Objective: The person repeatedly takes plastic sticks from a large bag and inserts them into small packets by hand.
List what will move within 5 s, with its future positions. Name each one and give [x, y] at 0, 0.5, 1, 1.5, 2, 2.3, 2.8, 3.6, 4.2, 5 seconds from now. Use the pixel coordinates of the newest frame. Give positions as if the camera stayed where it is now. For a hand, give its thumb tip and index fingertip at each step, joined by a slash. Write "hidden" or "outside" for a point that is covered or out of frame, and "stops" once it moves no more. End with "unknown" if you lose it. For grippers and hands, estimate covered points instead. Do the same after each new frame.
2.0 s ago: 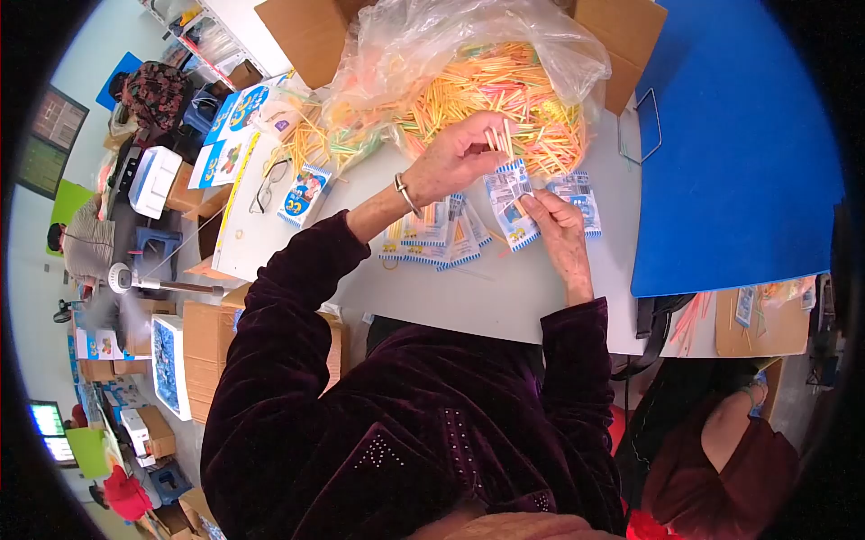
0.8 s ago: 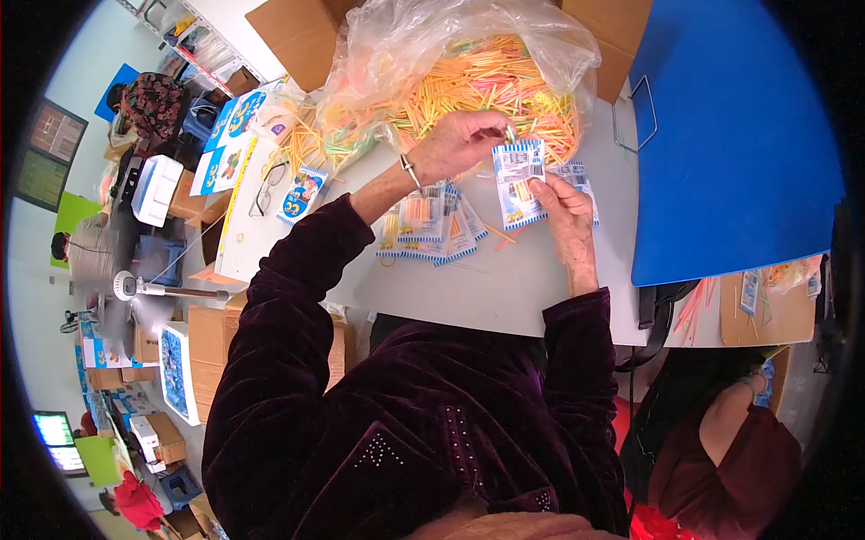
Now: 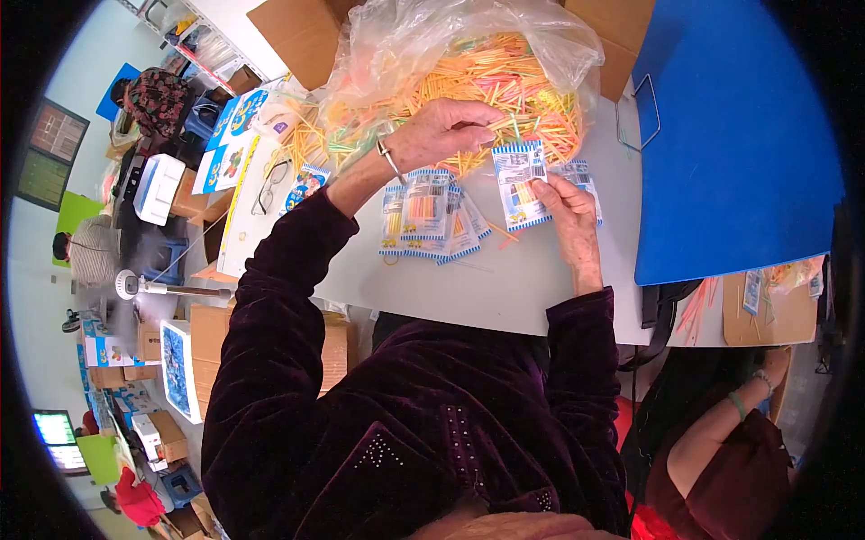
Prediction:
blue and white plastic packet: [522, 185] [518, 187] [520, 190] [508, 201] [517, 202] [510, 207] [510, 223] stops
bunch of colored plastic sticks: hidden hidden hidden hidden [492, 153] [497, 158] [504, 168] [519, 209] [513, 201] [514, 196]
left hand: [488, 133]/[500, 123] [496, 149]/[506, 142] [497, 147]/[503, 144] [498, 160]/[507, 154] [471, 156]/[476, 152] [485, 147]/[485, 144] [493, 158]/[498, 156] [473, 93]/[479, 101] [492, 158]/[495, 163] [496, 132]/[509, 140]
right hand: [537, 186]/[526, 182] [537, 185]/[526, 187] [536, 189]/[526, 191] [522, 197]/[514, 190] [530, 196]/[520, 192] [524, 202]/[515, 196] [504, 185]/[511, 173] [523, 174]/[526, 166] [511, 163]/[507, 161] [503, 159]/[501, 155]

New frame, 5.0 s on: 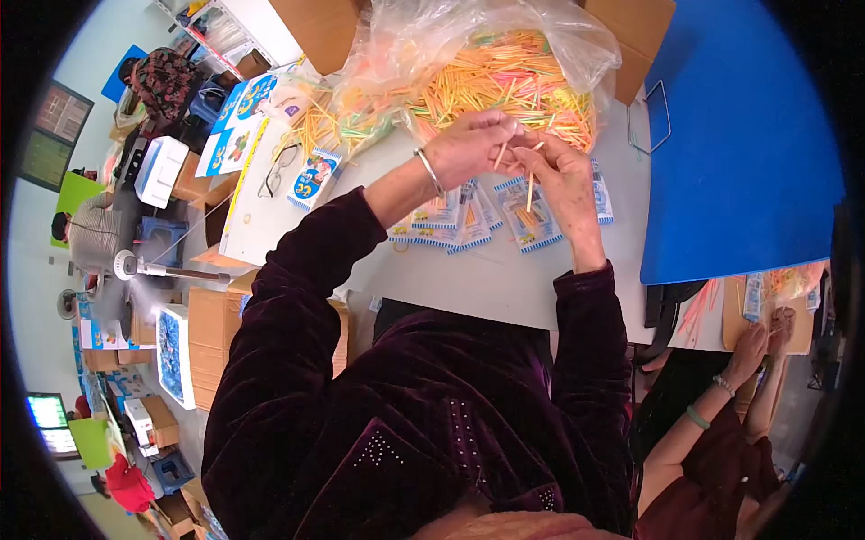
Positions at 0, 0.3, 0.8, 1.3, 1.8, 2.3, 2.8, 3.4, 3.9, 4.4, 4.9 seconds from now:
blue and white plastic packet: [527, 213] [527, 213] [527, 213] [527, 213] [532, 196] [517, 196] [527, 186] [528, 199] [527, 198] [526, 206] [532, 203]
bunch of colored plastic sticks: [530, 189] [517, 178] [524, 181] [504, 174] [497, 152] [501, 137] [510, 132] [512, 122] [509, 125] [523, 138] hidden
left hand: [516, 124]/[527, 134] [513, 151]/[523, 148] [530, 168]/[538, 161] [509, 148]/[514, 156] [506, 138]/[516, 141] [515, 136]/[526, 140] [521, 145]/[522, 136] [514, 100]/[529, 107] [508, 104]/[523, 105] [525, 129]/[539, 129] [533, 155]/[541, 146]
right hand: [522, 152]/[520, 148] [518, 146]/[534, 123] [525, 149]/[536, 138] [546, 203]/[563, 191] [551, 195]/[555, 193] [530, 194]/[526, 186] [537, 187]/[532, 180] [534, 208]/[525, 200] [538, 205]/[529, 196] stops

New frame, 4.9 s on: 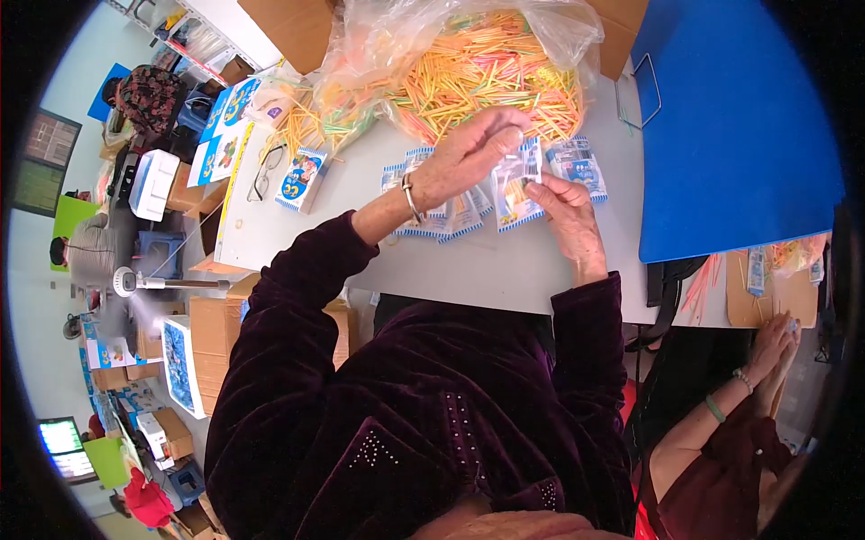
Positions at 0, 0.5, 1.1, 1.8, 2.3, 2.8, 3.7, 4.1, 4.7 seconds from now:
blue and white plastic packet: [518, 185] [537, 176] [602, 162] [606, 165] [555, 165] [520, 175] [511, 187] [500, 192] [434, 204]
pink plastic stick: hidden [521, 220] [521, 220] [527, 150] [529, 89] [511, 117] hidden hidden hidden
left hand: [516, 135]/[524, 126] [535, 154]/[543, 118] [543, 175]/[539, 148] [533, 203]/[537, 185] [528, 98]/[526, 55] [518, 124]/[516, 95] [514, 166]/[518, 146] [503, 174]/[512, 148] [475, 180]/[483, 152]
right hand: [529, 190]/[518, 181] [538, 191]/[526, 183] [589, 178]/[583, 171] [600, 178]/[593, 164] [556, 177]/[545, 166] [525, 184]/[513, 178] [516, 192]/[504, 191] [508, 198]/[497, 201] [592, 170]/[600, 170]

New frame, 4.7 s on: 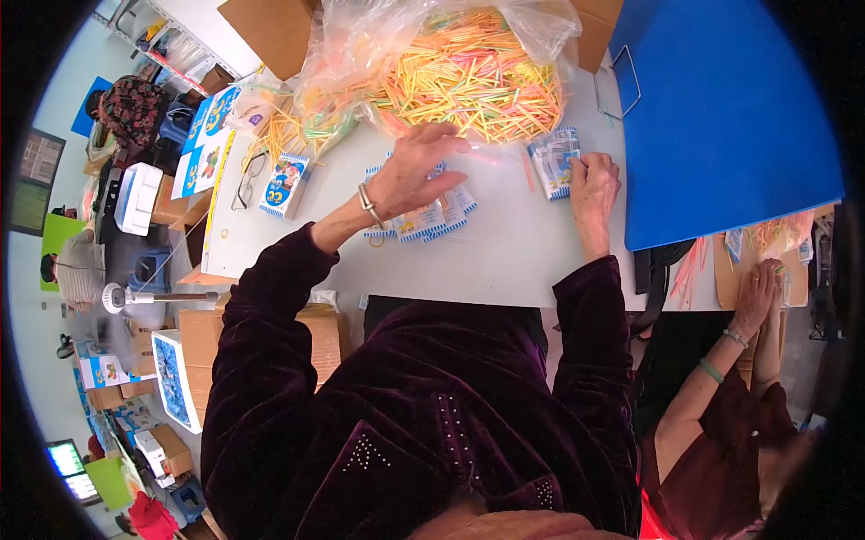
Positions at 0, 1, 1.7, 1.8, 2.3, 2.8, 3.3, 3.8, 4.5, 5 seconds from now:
blue and white plastic packet: [557, 162] [483, 186] [506, 177] [507, 176] [521, 165] [548, 129] [532, 136] [511, 151] [514, 165] [512, 170]
bunch of colored plastic sticks: hidden hidden hidden hidden hidden [468, 67] [477, 56] [497, 64] [495, 83] [502, 89]
left hand: [458, 176]/[465, 148] [484, 162]/[482, 156] [492, 98]/[491, 87] [492, 96]/[494, 84] [483, 83]/[472, 70] [474, 59]/[485, 68] [487, 62]/[498, 75] [507, 68]/[519, 78] [506, 91]/[527, 105] [507, 105]/[525, 119]
right hand: [574, 162]/[582, 162] [495, 179]/[511, 188] [519, 177]/[533, 186] [522, 176]/[533, 184] [531, 167]/[540, 180] [557, 133]/[544, 137] [543, 138]/[532, 142] [522, 150]/[512, 153] [525, 165]/[516, 164] [518, 172]/[508, 171]

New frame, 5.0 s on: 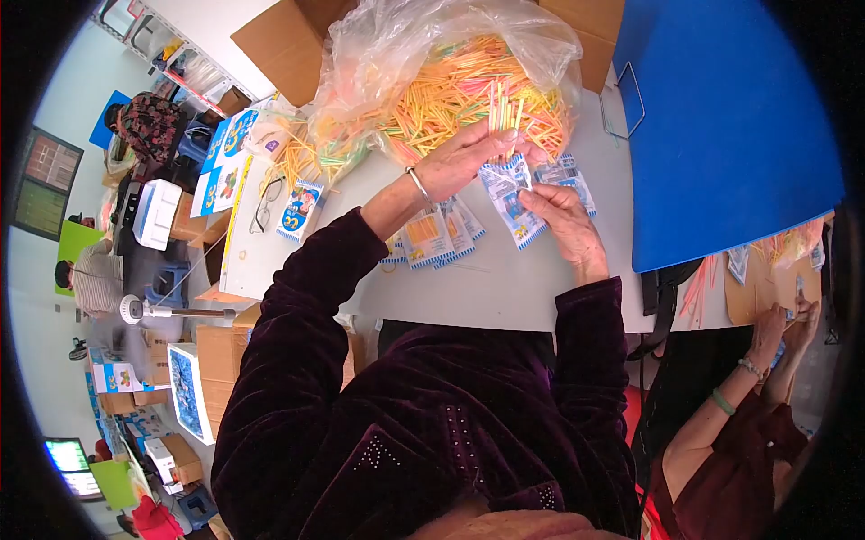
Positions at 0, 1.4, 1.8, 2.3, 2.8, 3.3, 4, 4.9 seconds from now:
blue and white plastic packet: [514, 200] [498, 151] [503, 147] [512, 143] [519, 150] [522, 160] [568, 154] [547, 172]
bunch of colored plastic sticks: [504, 119] [494, 150] hidden hidden hidden hidden hidden hidden
pink plastic stick: hidden [538, 204] [538, 204] [538, 204] [538, 204] [538, 204] hidden [519, 101]
left hand: [509, 135]/[527, 147] [489, 147]/[491, 100] [485, 112]/[499, 104] [508, 123]/[519, 100] [517, 126]/[524, 102] [530, 150]/[538, 116] [546, 160]/[556, 124] [515, 98]/[511, 76]
right hand: [522, 200]/[513, 199] [511, 149]/[502, 153] [517, 147]/[506, 148] [529, 145]/[513, 142] [521, 164]/[511, 158] [522, 176]/[513, 171] [568, 169]/[562, 166] [550, 187]/[542, 185]

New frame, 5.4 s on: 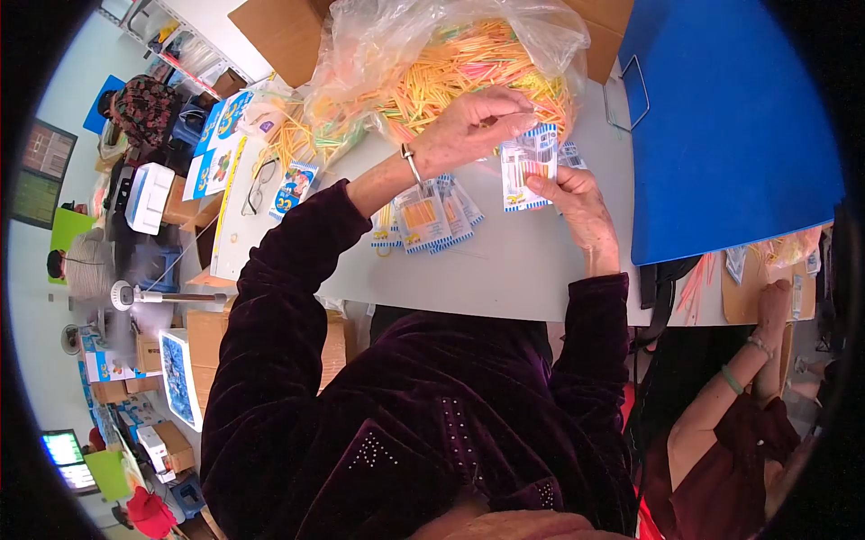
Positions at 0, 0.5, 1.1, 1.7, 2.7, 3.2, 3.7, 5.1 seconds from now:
blue and white plastic packet: [528, 169] [425, 188] [422, 214] stops
blue and white plastic packet: [570, 159] [570, 159] [587, 160] [514, 179] [514, 176] [522, 181] [546, 166] [520, 95]
left hand: [530, 124]/[526, 130] [428, 169]/[429, 160] [471, 161]/[465, 134] [509, 162]/[504, 154] [476, 109]/[484, 93] [479, 103]/[485, 90] [476, 91]/[468, 78] [470, 70]/[481, 75]
right hand: [531, 182]/[523, 178] [584, 179]/[600, 172] [601, 169]/[607, 165] [528, 176]/[530, 177] [524, 181]/[540, 194] [524, 179]/[539, 193] [542, 165]/[539, 178] [552, 110]/[555, 97]

